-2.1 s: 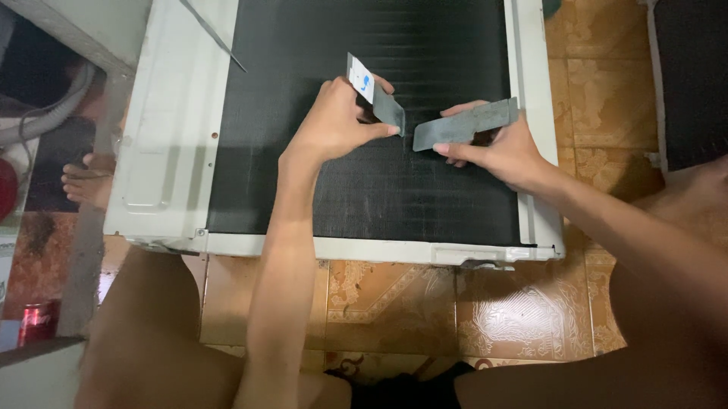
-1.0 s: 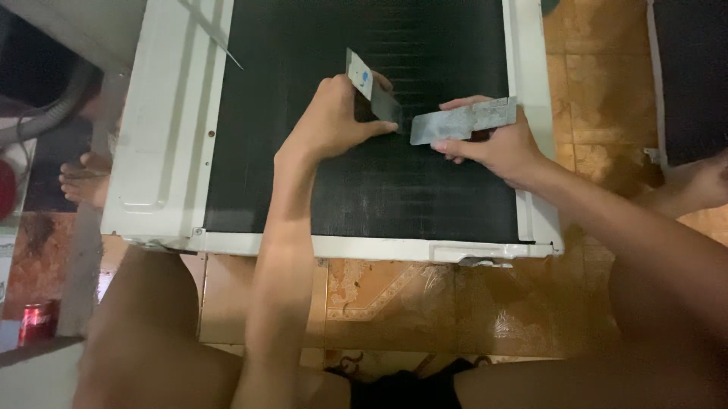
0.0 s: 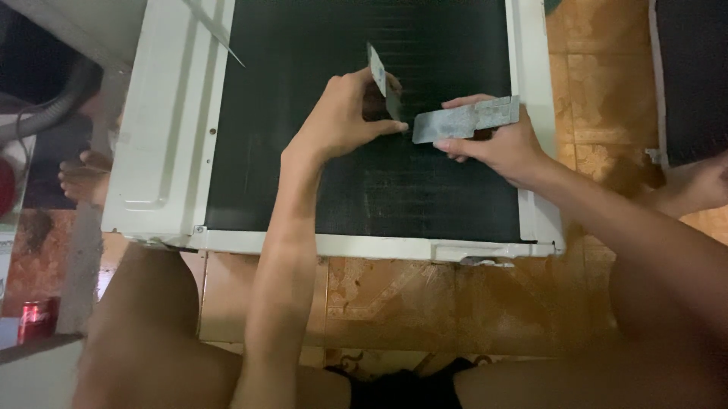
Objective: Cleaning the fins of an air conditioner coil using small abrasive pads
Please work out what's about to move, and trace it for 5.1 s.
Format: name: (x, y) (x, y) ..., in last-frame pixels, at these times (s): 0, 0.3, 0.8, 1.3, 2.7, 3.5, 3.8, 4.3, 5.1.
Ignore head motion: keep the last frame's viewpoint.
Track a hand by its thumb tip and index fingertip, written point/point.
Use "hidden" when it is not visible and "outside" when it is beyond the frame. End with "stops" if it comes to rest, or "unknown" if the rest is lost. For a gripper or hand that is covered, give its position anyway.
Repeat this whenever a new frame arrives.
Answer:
gray metal strip with white label: (384, 85) (391, 86) (399, 94) (411, 103) (383, 85) (407, 83) (428, 82) (414, 98) (378, 98)
plain gray notched metal strip: (466, 118) (467, 120) (466, 119) (466, 119) (461, 122) (467, 124) (449, 136) (434, 143) (430, 135)
left hand: (397, 128)/(397, 88) (400, 129)/(402, 87) (402, 137)/(407, 98) (408, 152)/(410, 106) (395, 128)/(394, 86) (379, 100)/(416, 61) (376, 115)/(423, 37) (378, 122)/(404, 21) (391, 94)/(372, 39)
right hand: (446, 149)/(444, 109) (445, 149)/(443, 110) (445, 148)/(443, 108) (444, 148)/(445, 108) (441, 152)/(441, 112) (461, 136)/(451, 94) (451, 140)/(430, 106) (440, 146)/(442, 90) (438, 150)/(450, 108)

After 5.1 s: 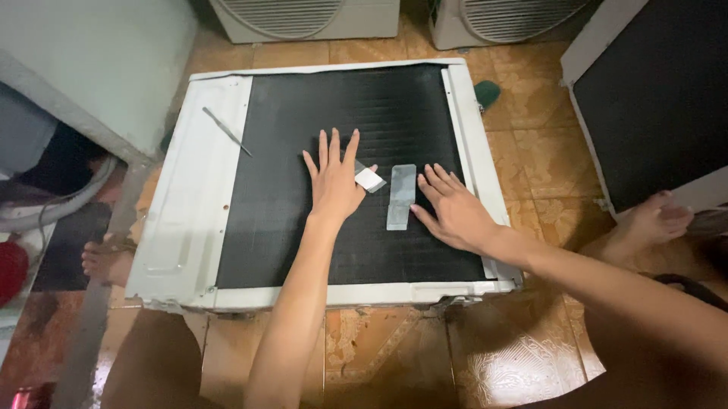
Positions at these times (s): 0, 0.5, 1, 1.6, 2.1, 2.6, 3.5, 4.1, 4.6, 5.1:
gray metal strip with white label: (362, 173) (361, 167) (359, 174) (361, 165) (360, 157) stops
left hand: (374, 170)/(357, 133) (359, 181)/(354, 140) (371, 195)/(356, 145) (369, 182)/(356, 138) (387, 195)/(356, 140) (377, 184)/(356, 141) (386, 168)/(358, 138) (385, 161)/(357, 134) stops
right hand: (414, 209)/(420, 178) (414, 217)/(422, 189) (415, 219)/(424, 190) (415, 218)/(423, 193) (415, 220)/(424, 198) (415, 224)/(425, 202) (656, 194)/(649, 200) (660, 175)/(665, 183) (664, 175)/(671, 185) (668, 183)/(666, 195)

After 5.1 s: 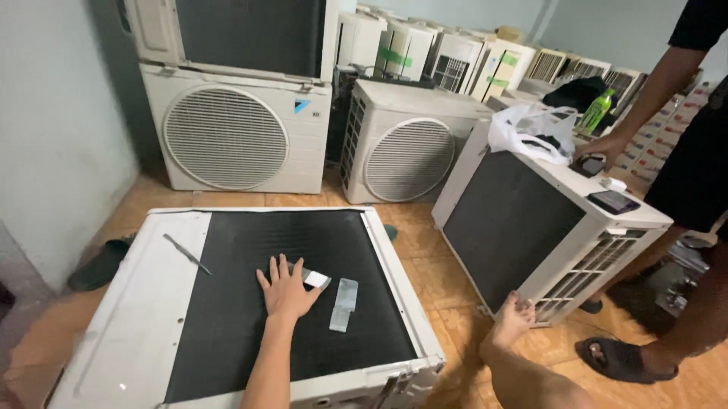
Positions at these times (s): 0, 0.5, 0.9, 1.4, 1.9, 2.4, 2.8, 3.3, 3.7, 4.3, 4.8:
gray metal strip with white label: (308, 275) (299, 289) (306, 290) (305, 289) (290, 278) (301, 283) (295, 294) (312, 295) stops
plain gray notched metal strip: (344, 304) (344, 304) (336, 327) (348, 327) (418, 252) (413, 269) (380, 272) (359, 283) (352, 289) (350, 294) (348, 294)
left hand: (321, 287)/(298, 261) (302, 293)/(300, 267) (300, 284)/(305, 257) (294, 271)/(293, 252) (261, 259)/(261, 250) (287, 266)/(279, 259) (284, 268)/(279, 264) (309, 295)/(302, 282) (310, 298)/(308, 287) stops
right hand: (516, 294)/(518, 302) (337, 365)/(341, 324) (325, 350)/(325, 297) (350, 306)/(350, 281) (435, 263)/(424, 240) (405, 265)/(413, 279) (367, 266)/(373, 270) (348, 287)/(347, 275) (341, 294)/(344, 292) (339, 302)/(338, 292) (338, 304)/(336, 292)

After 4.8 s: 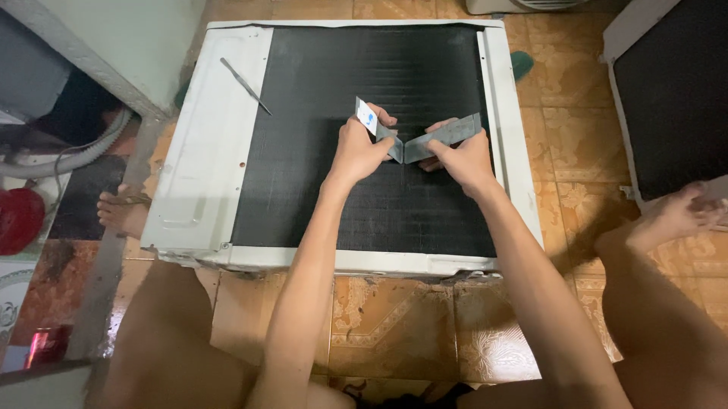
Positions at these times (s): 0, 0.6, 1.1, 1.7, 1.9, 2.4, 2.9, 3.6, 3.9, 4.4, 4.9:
left hand: (389, 139)/(391, 125) (389, 142)/(392, 128) (393, 139)/(394, 130) (397, 148)/(394, 140) (397, 150)/(398, 142) (392, 145)/(388, 136) (392, 141)/(393, 127) stops
right hand: (426, 150)/(426, 134) (424, 151)/(423, 135) (421, 145)/(424, 135) (423, 146)/(425, 136) (424, 145)/(425, 136) (433, 135)/(437, 129) (432, 140)/(435, 129) (427, 142)/(431, 131) (425, 142)/(429, 132) stops

